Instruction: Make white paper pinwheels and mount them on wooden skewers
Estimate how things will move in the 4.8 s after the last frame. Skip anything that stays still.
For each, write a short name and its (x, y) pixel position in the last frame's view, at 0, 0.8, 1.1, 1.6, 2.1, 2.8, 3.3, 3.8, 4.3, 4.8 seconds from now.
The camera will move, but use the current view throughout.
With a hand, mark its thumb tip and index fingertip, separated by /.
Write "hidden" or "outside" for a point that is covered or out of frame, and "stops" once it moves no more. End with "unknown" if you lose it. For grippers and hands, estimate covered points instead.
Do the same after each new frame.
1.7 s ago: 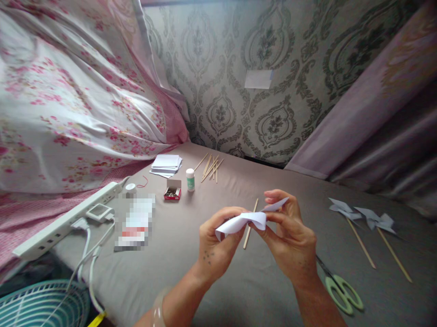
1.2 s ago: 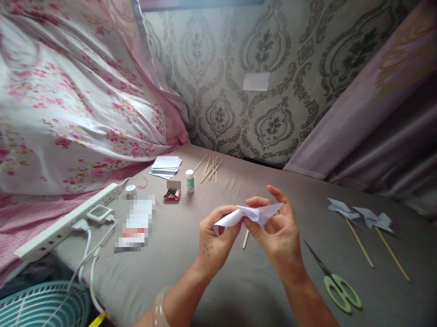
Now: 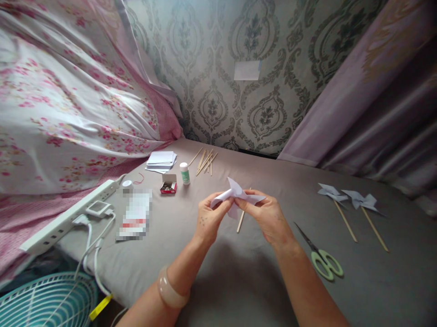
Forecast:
white paper pinwheel: (236, 194) (236, 197) (238, 196) (301, 178) (307, 176) (263, 214) (256, 212) (255, 214) (253, 217) (253, 219)
wooden skewer: (242, 216) (242, 216) (242, 216) (245, 209) (256, 209) (239, 212) (251, 195) (255, 200) stops
left hand: (234, 199)/(233, 196) (236, 200)/(234, 199) (234, 196)/(235, 199) (249, 196)/(248, 197) (266, 192)/(262, 195) (246, 198)/(245, 193) (250, 210)/(248, 200) (250, 211)/(250, 202) (244, 213)/(250, 206) (237, 216)/(248, 206)
right hand: (234, 198)/(236, 196) (235, 200)/(237, 198) (238, 198)/(240, 197) (299, 181)/(303, 182) (307, 179)/(308, 179) (273, 208)/(267, 208) (271, 210)/(264, 207) (270, 212)/(265, 207) (269, 216)/(263, 210) (267, 221)/(262, 215)

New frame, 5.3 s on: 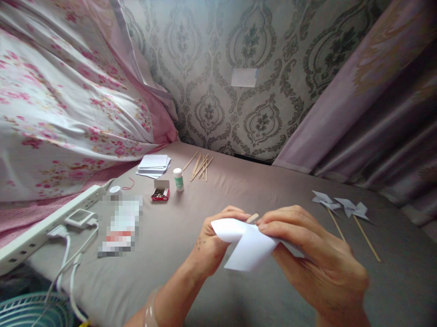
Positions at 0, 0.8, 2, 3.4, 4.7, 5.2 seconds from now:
white paper pinwheel: (251, 242) (251, 238) (254, 197) (249, 208) (278, 192) (280, 190)
wooden skewer: (251, 219) (252, 218) hidden hidden (256, 222) (260, 222)
left hand: (245, 235)/(249, 224) (243, 236)/(248, 224) (256, 208)/(257, 205) (247, 216)/(243, 219) (258, 241)/(256, 239) (262, 244)/(258, 240)
right hand: (267, 238)/(261, 235) (269, 232)/(264, 232) (254, 203)/(253, 197) (246, 220)/(245, 213) (282, 194)/(277, 190) (299, 187)/(282, 189)

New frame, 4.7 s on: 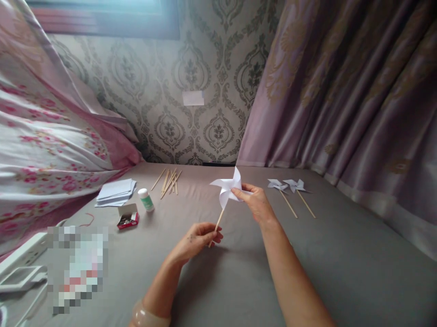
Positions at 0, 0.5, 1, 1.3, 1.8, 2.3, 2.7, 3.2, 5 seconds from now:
white paper pinwheel: (231, 188) (231, 186) (218, 181) (218, 179) (217, 180) (216, 179) (218, 183) (228, 181) hidden
wooden skewer: (220, 218) (222, 217) (213, 213) (212, 213) (213, 214) (212, 214) (214, 214) (226, 209) hidden
left hand: (222, 232)/(224, 232) (225, 233)/(226, 233) (220, 226)/(220, 225) (220, 225)/(220, 225) (220, 226)/(221, 225) (219, 226)/(220, 225) (221, 227)/(221, 226) (230, 218)/(227, 217) unknown
right hand: (231, 189)/(231, 186) (241, 180)/(234, 185) (231, 188)/(233, 190) (218, 201)/(216, 203) (239, 193)/(238, 177) (225, 203)/(219, 197) (239, 195)/(236, 179) (262, 187)/(260, 177) (359, 187)/(352, 186)

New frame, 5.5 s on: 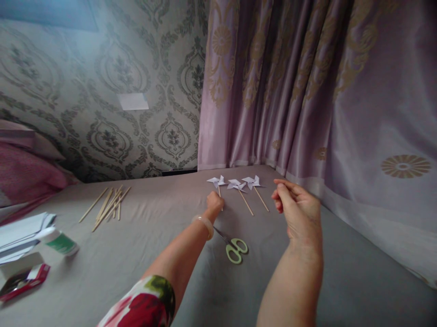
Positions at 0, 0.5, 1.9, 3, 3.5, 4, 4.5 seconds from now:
right hand: (276, 184)/(274, 183) (277, 184)/(274, 183) (166, 254)/(164, 246) stops

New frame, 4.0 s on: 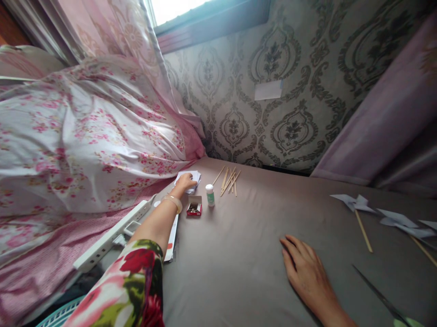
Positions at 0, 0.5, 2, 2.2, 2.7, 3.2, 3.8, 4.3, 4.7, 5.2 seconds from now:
white paper square: hidden hidden (177, 165) (190, 166) (243, 246) (240, 243) (252, 249) stops
left hand: (196, 183)/(193, 178) (196, 181)/(193, 180) (175, 163)/(177, 162) (184, 172)/(183, 171) (229, 239)/(229, 238) (237, 241)/(233, 242) (240, 255)/(248, 248) (242, 250)/(250, 241) (244, 253)/(252, 243) (242, 254)/(252, 239)
right hand: (285, 251)/(280, 241) (285, 251)/(280, 241) (286, 250)/(279, 240) (287, 250)/(280, 239) (267, 257)/(262, 247) (242, 258)/(241, 256) (248, 244)/(246, 249) (249, 246)/(247, 245) (245, 247)/(245, 247) (251, 243)/(248, 242)

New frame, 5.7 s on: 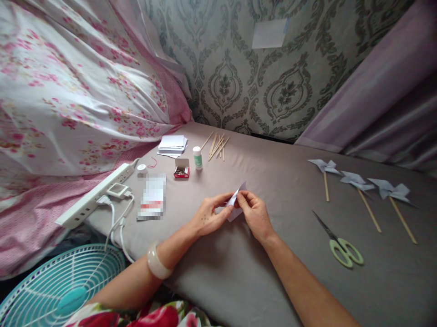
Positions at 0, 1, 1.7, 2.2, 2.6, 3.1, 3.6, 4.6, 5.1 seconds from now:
white paper square: (236, 201) (239, 199) (239, 201) (240, 201) (237, 203) (235, 189) (235, 188) (262, 187) (255, 175)
white paper square: (232, 199) (233, 195) (233, 196) (234, 196) (231, 197) (155, 119) (161, 126) (175, 142) (175, 142)
left hand: (232, 207)/(238, 195) (232, 200)/(236, 191) (231, 200)/(236, 192) (234, 201)/(237, 194) (232, 198)/(235, 199) (142, 122)/(144, 121) unknown
right hand: (236, 194)/(234, 197) (232, 198)/(228, 198) (230, 200)/(228, 198) (232, 200)/(230, 201) (230, 201)/(229, 202) (236, 197)/(235, 199) (238, 198)/(236, 200) (315, 232)/(317, 230) (323, 236)/(336, 247)

